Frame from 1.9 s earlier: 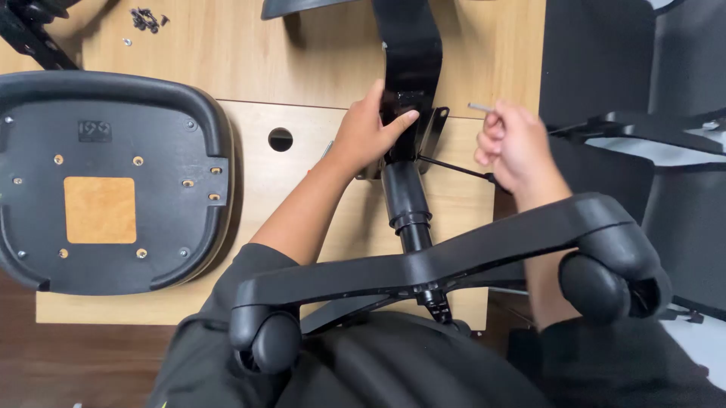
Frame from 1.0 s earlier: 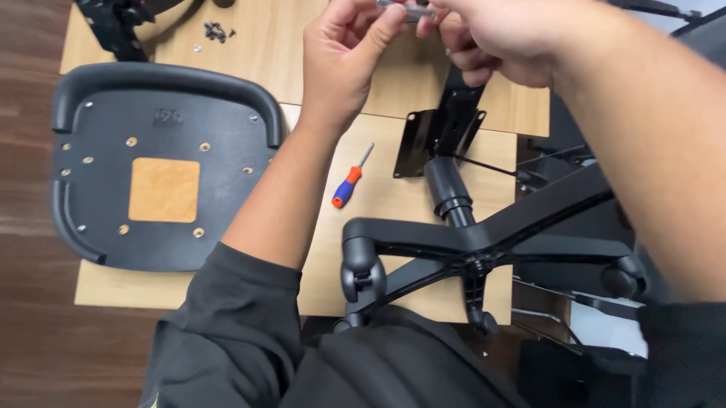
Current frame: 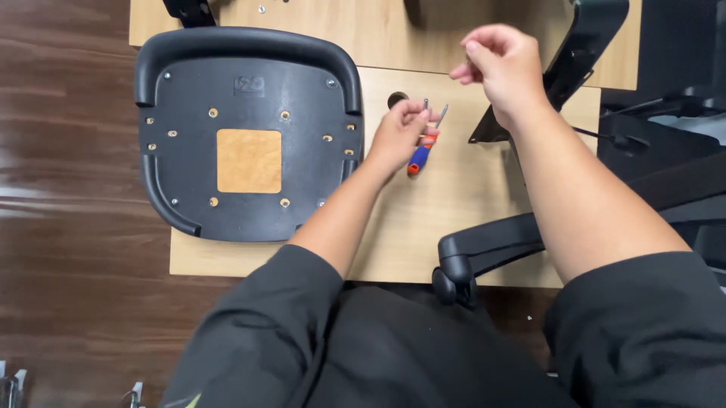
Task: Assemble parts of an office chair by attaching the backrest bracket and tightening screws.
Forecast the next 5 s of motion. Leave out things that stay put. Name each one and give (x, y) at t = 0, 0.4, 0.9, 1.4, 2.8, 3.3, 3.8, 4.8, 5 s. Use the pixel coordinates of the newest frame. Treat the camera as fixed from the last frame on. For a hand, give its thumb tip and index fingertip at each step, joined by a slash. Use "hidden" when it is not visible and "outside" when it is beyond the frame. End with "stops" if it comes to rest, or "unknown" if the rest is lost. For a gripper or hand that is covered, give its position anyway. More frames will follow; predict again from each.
silver metal pin: (427, 108) (413, 69) (389, 67) (382, 75) (298, 51) (248, 33) stops
black mesh backrest with metal bracket: (592, 23) (592, 23) (592, 23) (592, 23) (592, 23) (592, 23) (592, 23) (578, 15) (565, 10)
left hand: (427, 113)/(429, 111) (412, 85)/(412, 79) (394, 84)/(396, 79) (385, 87)/(385, 80) (288, 55)/(292, 54) (434, 20)/(429, 16) (592, 106)/(561, 88) (537, 9)/(535, 22) (530, 16)/(532, 22)
right hand: (468, 42)/(464, 42) (422, 41)/(420, 44) (402, 44)/(402, 47) (392, 66)/(390, 67) (321, 76)/(319, 70) (436, 19)/(434, 17) outside (473, 181)/(474, 192) (477, 184)/(477, 202)

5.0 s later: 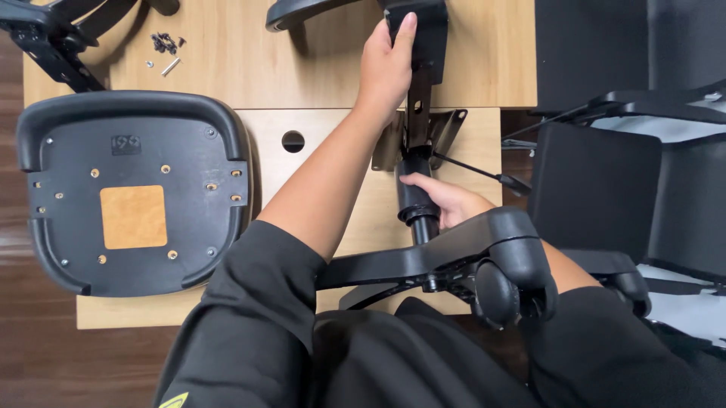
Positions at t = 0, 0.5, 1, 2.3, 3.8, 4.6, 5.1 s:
black wheeled chair base with gas lift and seat plate: (423, 229) (452, 252) (468, 265) (513, 242) (510, 218) (485, 127) (462, 57)
black mesh backrest with metal bracket: (397, 9) (382, 3) (373, 3) (379, 20) outside outside outside
black rectangular plastic cover: hidden hidden (377, 15) (377, 15) outside outside outside
left hand: (410, 15)/(420, 20) (404, 42)/(411, 49) (396, 108)/(402, 109) (447, 238)/(446, 219) (389, 57)/(397, 47) (339, 16)/outside (344, 21)/outside
right hand: (403, 180)/(408, 198) (441, 195)/(437, 210) (460, 210)/(456, 223) (517, 162)/(508, 164) (525, 188)/(540, 156) (505, 83)/(538, 64) (470, 13)/(489, 1)

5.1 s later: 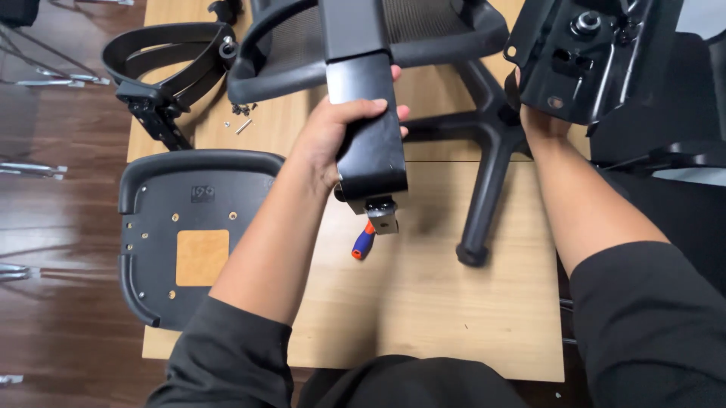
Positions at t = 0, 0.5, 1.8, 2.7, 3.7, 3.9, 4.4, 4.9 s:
black wheeled chair base with gas lift and seat plate: (510, 113) (512, 82) (482, 106) (482, 106) (482, 106) (482, 106) (482, 106) (473, 98)
black mesh backrest with metal bracket: (357, 23) (364, 45) (398, 185) (378, 161) (368, 155) (363, 163) stops
orange and blue screwdriver: (368, 232) (368, 232) (368, 232) hidden hidden (464, 165) (485, 160) (460, 120)
black rectangular plastic cover: (354, 27) (367, 57) (403, 196) (389, 178) (377, 175) (373, 181) (375, 189) (381, 186)
left hand: (380, 106)/(391, 69) (393, 144)/(401, 115) (412, 279)/(421, 248) (403, 255)/(411, 227) (391, 248)/(399, 221) (387, 253)/(395, 226) (386, 258)/(393, 234) (397, 256)/(403, 231)
right hand: (519, 72)/(540, 58) (503, 46)/(510, 55) (498, 170)/(488, 179) (463, 186)/(451, 182) (463, 161)/(442, 162) (478, 162)/(478, 174) (501, 165)/(505, 155) (474, 122)/(489, 91)

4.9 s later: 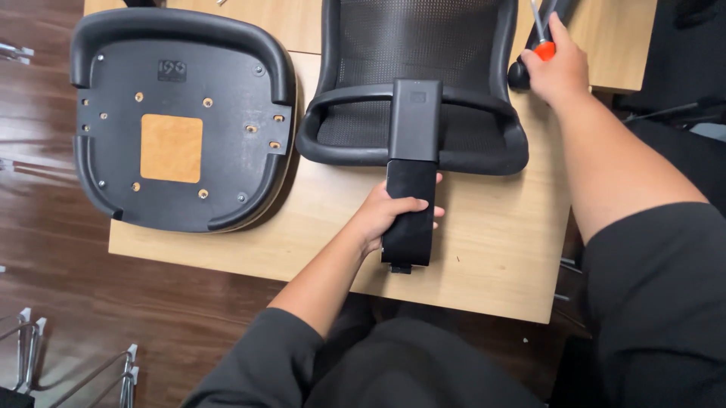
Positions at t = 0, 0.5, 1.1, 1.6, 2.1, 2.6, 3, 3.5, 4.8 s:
black wheeled chair base with gas lift and seat plate: (550, 20) outside stops
black mesh backrest with metal bracket: (416, 93) (432, 87) (415, 101) stops
orange and blue screwdriver: (544, 49) (504, 156) (460, 197) (452, 199) (446, 176) (447, 177) (441, 189) (438, 189) (453, 112)
black rectangular plastic cover: (415, 120) (432, 112) (423, 112) (425, 113) (420, 129) (414, 122) (375, 95) (220, 121) outside
left hand: (423, 204)/(431, 176) (418, 178)/(391, 140) (412, 168)/(449, 142) (423, 166)/(440, 143) (416, 170)/(394, 148) (414, 169)/(396, 113) (358, 121)/(359, 116) (225, 134)/(237, 136) outside
right hand: (527, 53)/(556, 13) (476, 123)/(484, 114) (443, 170)/(443, 151) (430, 186)/(444, 155) (421, 155)/(434, 155) (425, 137)/(440, 130) (435, 138)/(435, 138) (447, 148)/(447, 150) (465, 164)/(462, 150)

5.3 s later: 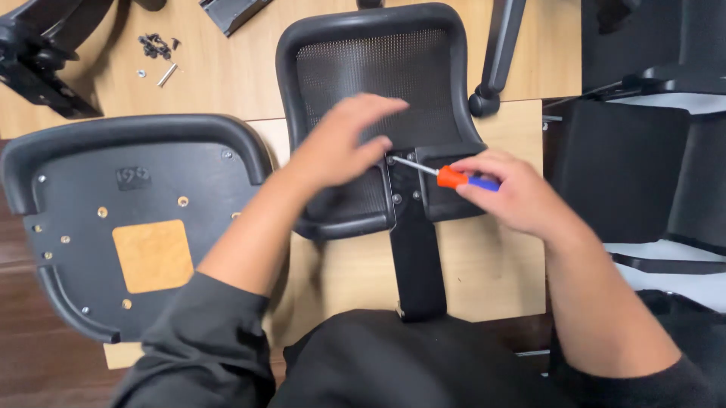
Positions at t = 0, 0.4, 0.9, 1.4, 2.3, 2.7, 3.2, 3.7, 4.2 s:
orange and blue screwdriver: (450, 177) (450, 154) (443, 154) (428, 164) (420, 153) (424, 134) (439, 144) (430, 154) (436, 145)
left hand: (385, 144)/(402, 104) (411, 160)/(426, 150) (406, 157)/(420, 147) (404, 161)/(417, 150) (431, 155)/(434, 125) (429, 151)/(431, 122) (431, 155)/(438, 133) (420, 171)/(424, 130) (407, 168)/(404, 154)
right hand: (461, 190)/(454, 168) (458, 132)/(484, 113) (447, 139)/(472, 122) (428, 134)/(453, 135) (417, 135)/(443, 121) (413, 133)/(452, 114) (420, 160)/(426, 124) (436, 157)/(423, 129) (437, 131)/(436, 113)

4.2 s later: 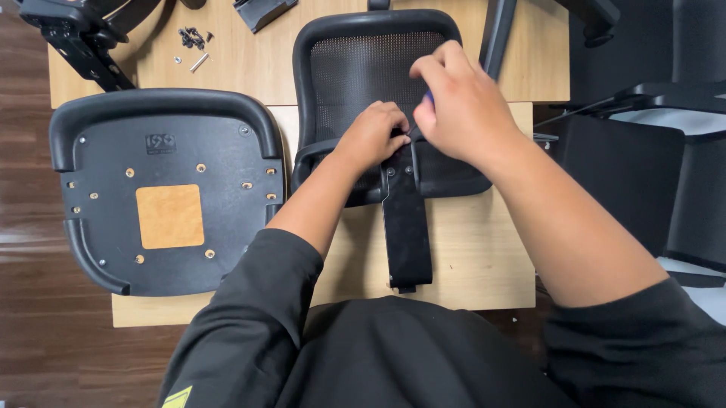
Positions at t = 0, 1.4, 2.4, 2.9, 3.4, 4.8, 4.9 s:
orange and blue screwdriver: (427, 104) (422, 109) (437, 104) (446, 114) (446, 118) (421, 118) (421, 118)
right hand: (428, 90)/(427, 75) (416, 105)/(420, 86) (449, 102)/(449, 81) (463, 103)/(467, 88) (464, 106)/(469, 92) (427, 116)/(432, 101) (429, 119)/(435, 101)

